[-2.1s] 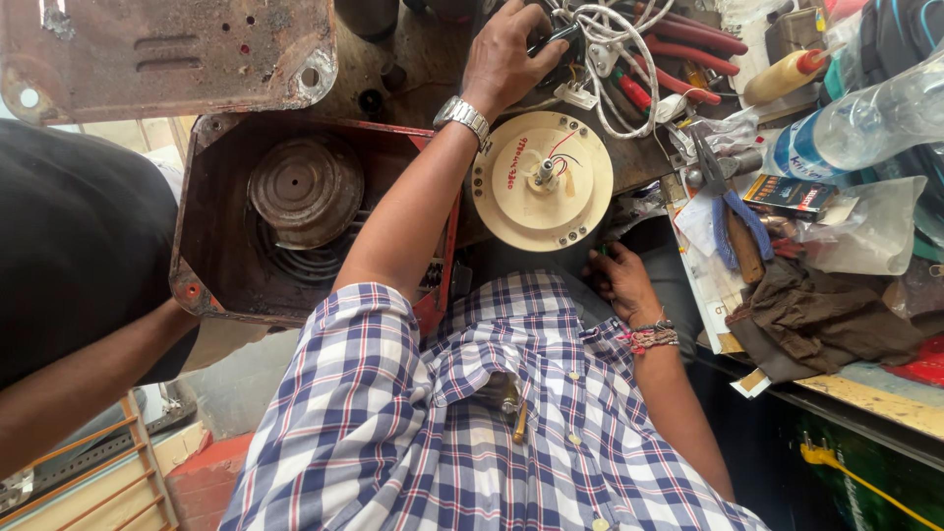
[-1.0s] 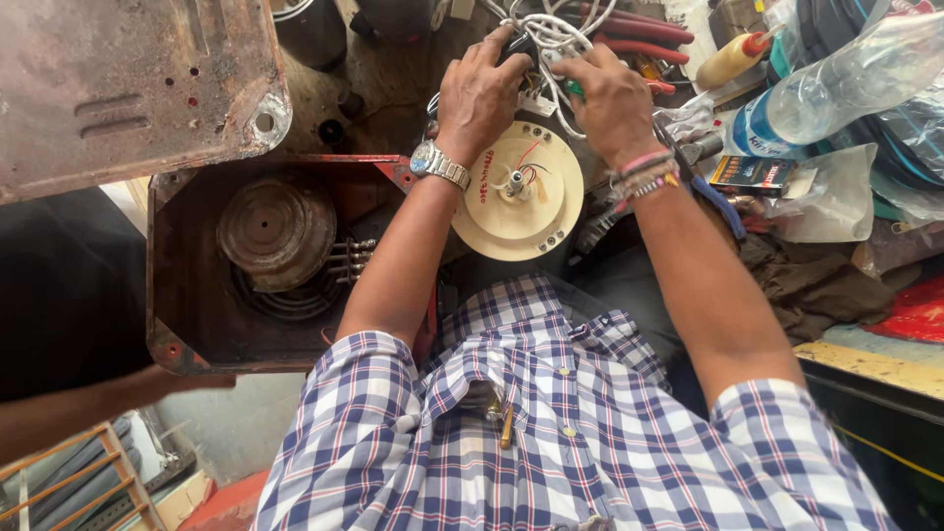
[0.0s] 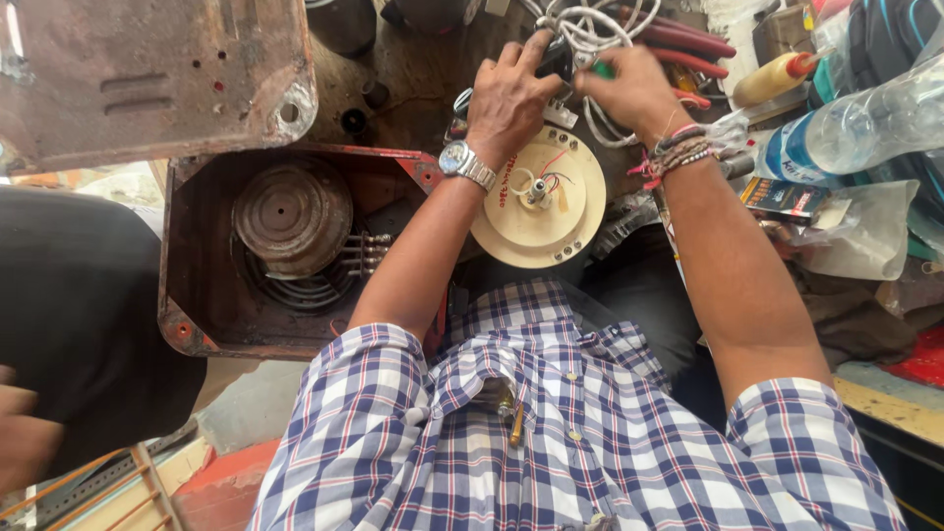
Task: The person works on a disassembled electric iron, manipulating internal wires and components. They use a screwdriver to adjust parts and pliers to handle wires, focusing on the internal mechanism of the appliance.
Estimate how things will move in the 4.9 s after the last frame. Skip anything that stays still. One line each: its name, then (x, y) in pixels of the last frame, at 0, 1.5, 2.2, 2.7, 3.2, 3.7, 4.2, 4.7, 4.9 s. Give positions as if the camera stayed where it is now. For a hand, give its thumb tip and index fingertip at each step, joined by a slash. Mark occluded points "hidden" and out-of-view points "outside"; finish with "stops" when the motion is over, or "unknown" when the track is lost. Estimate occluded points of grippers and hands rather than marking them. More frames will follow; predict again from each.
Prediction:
black and chrome electric iron with white cord: (549, 62) (541, 63) (539, 60) (541, 64) (540, 58) (517, 84) (528, 78) (517, 82) (520, 83)
green-handled screwdriver: (602, 69) (562, 83) (586, 82) (606, 80) (614, 290) (621, 271) stops
left hand: (536, 92)/(551, 88) (525, 87)/(547, 59) (527, 87)/(547, 60) (527, 84)/(541, 64) (524, 85)/(543, 33) (492, 116)/(475, 100) (503, 101)/(481, 90) (489, 113)/(467, 98) (491, 111)/(468, 100)
right hand: (579, 86)/(581, 86) (561, 96)/(573, 83) (569, 73)/(564, 81) (590, 80)/(600, 71) (594, 275)/(597, 272) (598, 268)/(595, 269) stops

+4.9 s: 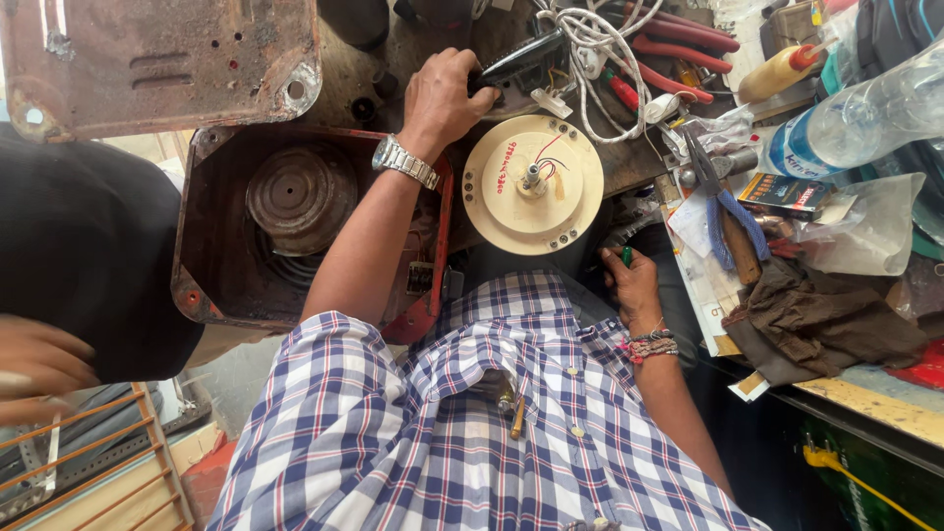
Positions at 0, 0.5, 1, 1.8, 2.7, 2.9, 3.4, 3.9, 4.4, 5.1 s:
black and chrome electric iron with white cord: (524, 62) (528, 53) (528, 53) (519, 69) (509, 72) (505, 70) (509, 64) (513, 58) (521, 48) (528, 38)
pointed metal iron plate: hidden hidden hidden hidden hidden hidden hidden (500, 104) (500, 104) (496, 78)
green-handled screwdriver: (625, 255) (623, 252) (648, 241) (709, 128) (692, 125) stops
left hand: (494, 89)/(472, 78) (515, 91)/(492, 20) (478, 70)/(427, 11) (493, 105)/(466, 54) (456, 69)/(450, 53) (437, 69)/(435, 52) (461, 116)/(462, 95) (472, 136)/(457, 111) (476, 141)/(457, 123) (459, 86)/(451, 70)
right hand: (604, 250)/(601, 253) (604, 250)/(602, 254) (630, 245)/(643, 228) (726, 139)/(728, 125) (525, 58)/(519, 19) (533, 49)/(528, 15) (546, 42)/(534, 6) (552, 37)/(551, 13) (557, 27)/(560, 5) (571, 20)/(579, 2)

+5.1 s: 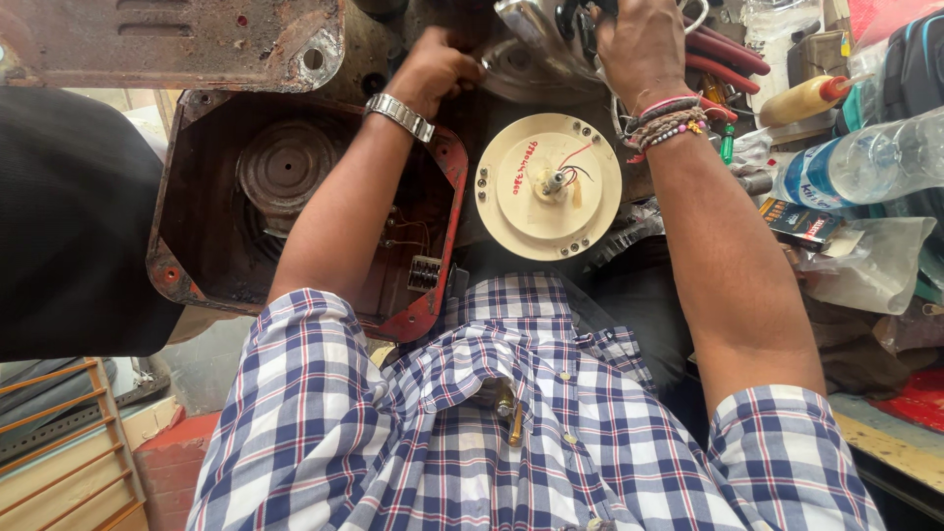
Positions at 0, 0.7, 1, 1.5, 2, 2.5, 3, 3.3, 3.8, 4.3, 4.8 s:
black and chrome electric iron with white cord: (561, 30) (592, 10) (565, 18) (586, 15) (586, 5) (575, 18) (582, 33) (581, 30) (578, 27) (581, 20) (585, 18)
pointed metal iron plate: (519, 68) (548, 44) (517, 51) (529, 59) (542, 57) (535, 60) (531, 74) stops
yellowish oil bottle with red cap: (801, 102) (801, 102) (801, 102) (801, 102) (801, 102) (816, 102) (817, 82) (693, 115) (597, 113) (572, 108) (575, 105)
left hand: (480, 70)/(472, 53) (554, 26)/outside (528, 83)/outside (532, 72)/(507, 13) (549, 76)/outside (544, 86)/outside (531, 102)/outside (529, 108)/(567, 3) (531, 110)/(568, 7) (525, 113)/(572, 20) (523, 113)/(571, 20)
right hand: (606, 17)/outside (613, 5)/outside (595, 7)/outside outside (740, 39)/(750, 31) (780, 113)/(886, 96) (781, 92)/(853, 53) (666, 127)/(727, 99) (592, 137)/(604, 105) (573, 139)/(566, 115) (569, 132)/(569, 118)

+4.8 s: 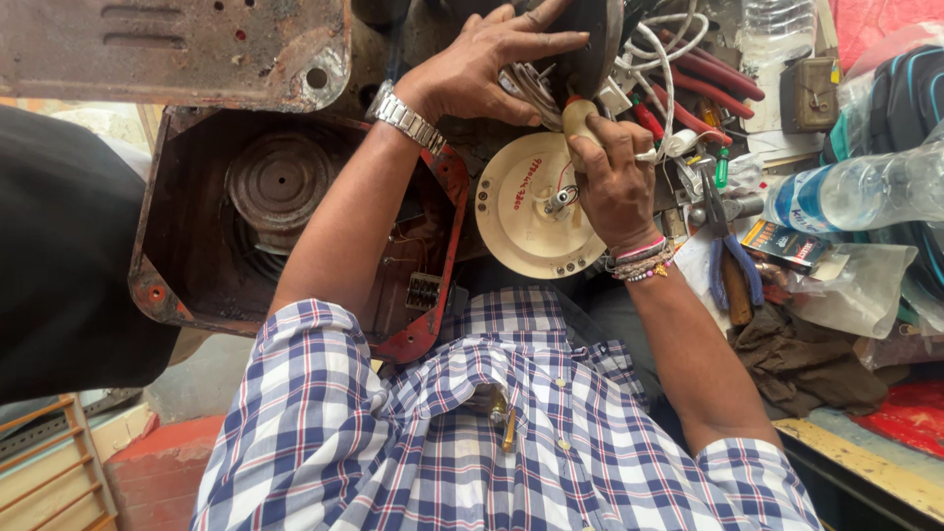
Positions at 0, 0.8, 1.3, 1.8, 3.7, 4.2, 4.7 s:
black and chrome electric iron with white cord: (590, 41) (590, 40) (587, 46) (590, 52) (567, 46) (548, 51) (546, 54)
pointed metal iron plate: (533, 93) (528, 90) (532, 93) (530, 94) (519, 85) (543, 109) (532, 127)
yellowish oil bottle with red cap: (581, 124) (570, 105) (691, 178) (813, 158) (753, 138) stops
left hand: (528, 130)/(577, 43) (527, 128)/(575, 45) (526, 129)/(576, 48) (525, 122)/(574, 44) (522, 109)/(512, 15) (564, 127)/(537, 92) (548, 167)/(534, 134)
right hand: (574, 149)/(575, 136) (566, 127)/(563, 103) (677, 199)/(727, 189) (779, 174)/(879, 136) (629, 26)/(627, 20) (606, 32)/(604, 29) (606, 37)/(604, 31)

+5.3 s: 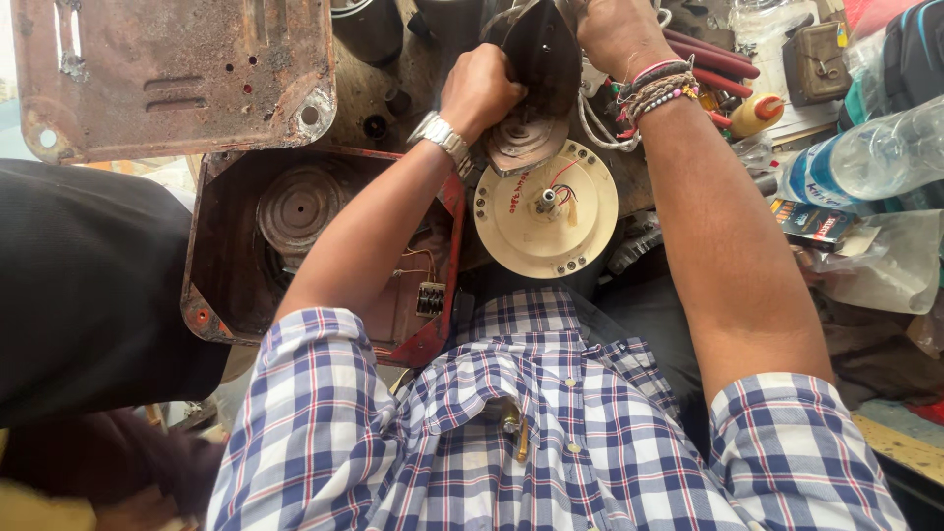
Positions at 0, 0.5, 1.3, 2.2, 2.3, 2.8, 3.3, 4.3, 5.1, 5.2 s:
red-handled pliers: (718, 96) (718, 96) (718, 96) (656, 36) (654, 30) (646, 171) (601, 123) (598, 121) (601, 105) (603, 116)
left hand: (521, 89)/(507, 78) (529, 70)/(503, 72) (521, 12)/outside (518, 27)/(532, 7) (519, 27)/(534, 9) (524, 29)/(540, 21) stops
right hand: (597, 20)/(591, 21) (594, 8)/(584, 3) unknown

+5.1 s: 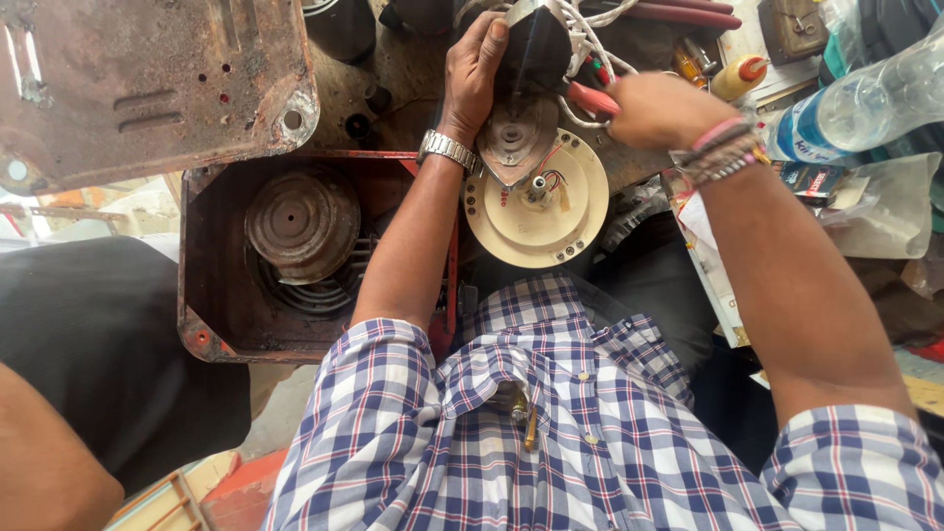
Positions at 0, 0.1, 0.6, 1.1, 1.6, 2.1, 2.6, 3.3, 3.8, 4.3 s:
red-handled pliers: (590, 99) (594, 109) (580, 115) (578, 115) (578, 110) (636, 174) (552, 149) (546, 107) (547, 101) (539, 98)
right hand: (616, 125)/(621, 116) (615, 144)/(616, 126) (596, 152)/(595, 133) (596, 152)/(586, 136) (585, 141)/(587, 123) (648, 205)/(627, 198) (578, 195)/(531, 151) (574, 144)/(545, 95) (573, 138)/(543, 92) (551, 137)/(535, 94)

